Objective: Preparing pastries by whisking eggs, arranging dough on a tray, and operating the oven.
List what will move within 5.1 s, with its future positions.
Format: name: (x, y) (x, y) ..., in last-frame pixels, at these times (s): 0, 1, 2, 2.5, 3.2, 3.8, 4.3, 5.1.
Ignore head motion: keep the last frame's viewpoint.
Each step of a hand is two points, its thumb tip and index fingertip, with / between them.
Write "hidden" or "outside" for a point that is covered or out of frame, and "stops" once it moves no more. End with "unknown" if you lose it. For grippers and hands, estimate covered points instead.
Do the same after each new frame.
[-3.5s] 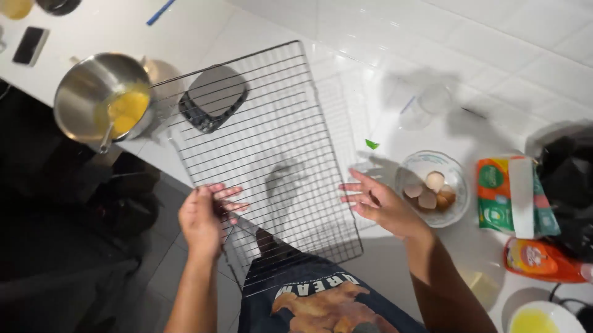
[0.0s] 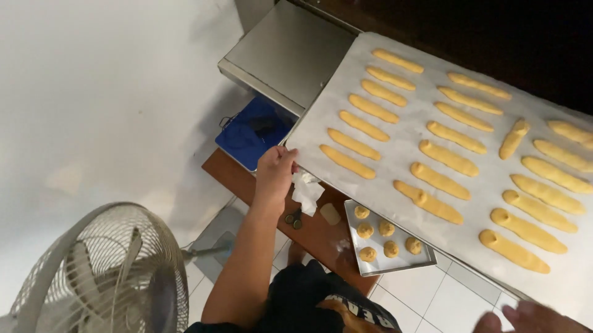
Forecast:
parchment paper sheet: (454, 166) (449, 159) (451, 156) (452, 156) (432, 155) stops
ladyfinger pastry: (347, 162) (347, 162) (364, 156) (361, 148) (389, 148) (434, 210) (450, 248) (447, 264)
left hand: (294, 151)/(293, 160) (297, 141)/(305, 134) (293, 140)/(302, 139) (354, 157)/(344, 145) (317, 168)/(271, 151) (408, 202)/(413, 188) (460, 237)/(470, 228) (469, 260)/(478, 243)
right hand: (466, 284)/(474, 283) (334, 145)/(332, 127) (338, 144)/(337, 133) (338, 142)/(336, 129) (372, 125)/(367, 109) (441, 214)/(500, 192) (484, 245)/(498, 241) (488, 270)/(518, 275)

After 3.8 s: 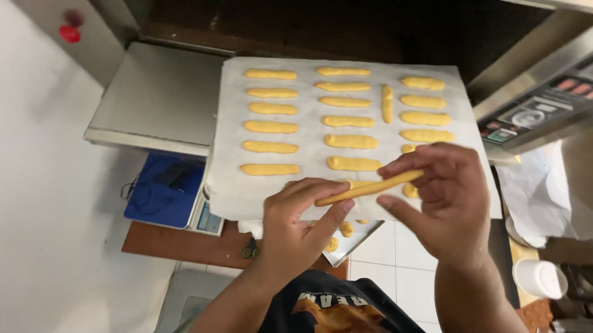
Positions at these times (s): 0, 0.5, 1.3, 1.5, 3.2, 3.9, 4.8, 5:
ladyfinger pastry: (370, 188) (396, 213) (400, 227) (388, 233) outside outside outside outside
ladyfinger pastry half: hidden hidden (446, 227) (454, 234) hidden outside outside hidden
left hand: (350, 202)/(348, 186) (403, 213)/(407, 203) (418, 230)/(418, 212) (418, 237)/(421, 221) outside outside outside outside
right hand: (379, 197)/(413, 161) (423, 211)/(430, 201) (433, 225)/(454, 220) (443, 236)/(461, 227) unknown

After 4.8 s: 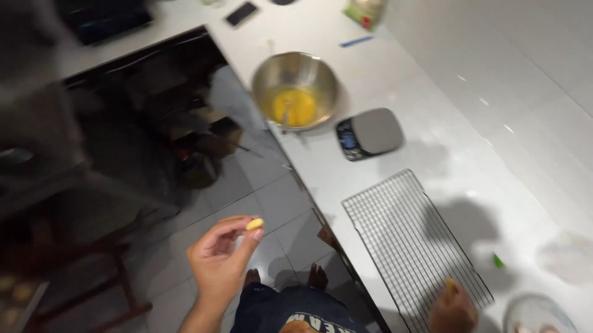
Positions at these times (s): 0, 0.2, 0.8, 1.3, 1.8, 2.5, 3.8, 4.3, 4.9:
ladyfinger pastry: (255, 224) (169, 308) hidden hidden hidden hidden hidden hidden hidden
left hand: (260, 231)/(252, 225) (180, 307)/(157, 307) unknown

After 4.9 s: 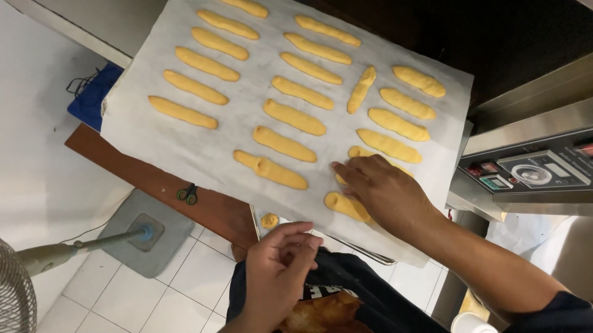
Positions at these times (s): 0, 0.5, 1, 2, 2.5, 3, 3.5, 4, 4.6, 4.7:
parchment paper sheet: (292, 116) (292, 116) (292, 116) (292, 116) (292, 116) (292, 116) (299, 116) (304, 116) stops
wide ladyfinger pastry: (343, 178) (343, 178) (343, 178) (343, 178) (343, 178) (343, 178) (343, 178) (343, 178) (381, 193) (381, 196)
left hand: (316, 239)/(315, 226) (285, 238)/(282, 223) (280, 237)/(275, 224) (281, 242)/(275, 224) (287, 245)/(282, 224) (331, 241)/(326, 221) (382, 207)/(395, 188) (389, 197)/(390, 192) (357, 185)/(366, 185) (345, 184)/(356, 193)
right hand: (346, 192)/(337, 166) (352, 190)/(343, 163) (356, 189)/(347, 167) (376, 203)/(372, 170) (379, 199)/(374, 171) (436, 221)/(441, 214) (450, 214)/(448, 211) (443, 227)/(451, 212) (442, 230)/(435, 215) (441, 227)/(433, 213)

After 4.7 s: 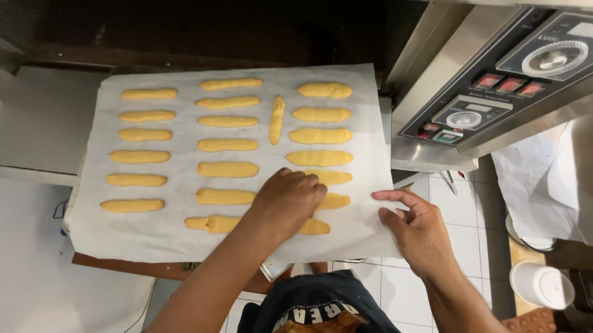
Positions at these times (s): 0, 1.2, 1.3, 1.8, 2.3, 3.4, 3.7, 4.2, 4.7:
parchment paper sheet: (232, 165) (235, 168) (234, 167) (235, 168) (233, 169) (237, 168) (240, 168) (227, 179) (204, 197)
wide ladyfinger pastry: (332, 201) (326, 194) (326, 194) (325, 197) (325, 197) (318, 221) stops
left hand: (292, 205)/(303, 209) (310, 207)/(306, 195) (310, 206)/(307, 195) (309, 209)/(305, 197) (310, 206)/(307, 194) (324, 186)/(324, 174) (303, 171)/(309, 156) (171, 271)/(177, 272) (182, 267)/(179, 253)
right hand: (382, 210)/(371, 200) (389, 218)/(382, 203) (389, 217)/(383, 202) (392, 217)/(386, 200) (390, 218)/(386, 199) (385, 197)/(382, 174) (384, 205)/(382, 184) (336, 231)/(336, 212) (196, 271)/(186, 243)

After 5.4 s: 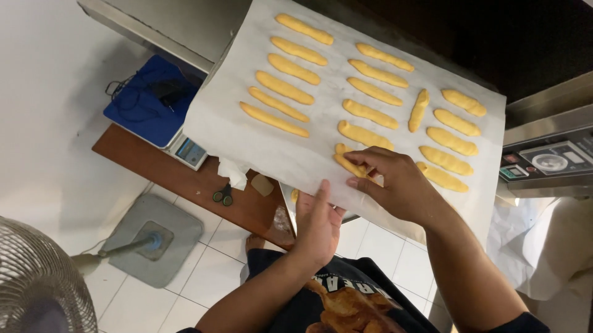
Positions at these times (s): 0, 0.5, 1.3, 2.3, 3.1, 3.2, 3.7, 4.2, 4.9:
parchment paper sheet: (357, 125) (352, 120) (349, 121) (353, 126) (351, 132) (351, 133) (351, 137) (351, 137) (347, 132)
knobbly ladyfinger pastry: (354, 166) (361, 160) (366, 151) (370, 133) (384, 133) (379, 125) (358, 127) (377, 120) (375, 111)
ladyfinger pastry: (357, 144) (357, 144) (357, 144) (364, 152) (377, 137) (369, 127) (352, 132) (367, 123) (367, 115)
left hand: (325, 179)/(323, 165) (342, 178)/(332, 166) (344, 172)/(337, 169) (336, 181)/(335, 175) (330, 185)/(322, 170) (328, 187)/(322, 174) (329, 190)/(328, 183) (341, 186)/(350, 160) (338, 186)/(343, 152)
right hand: (352, 181)/(345, 158) (359, 177)/(353, 154) (362, 163)/(358, 144) (362, 141)/(357, 143) (373, 142)/(366, 120) (369, 140)/(365, 111) (356, 147)/(347, 115) (366, 135)/(356, 112) (360, 132)/(352, 106)

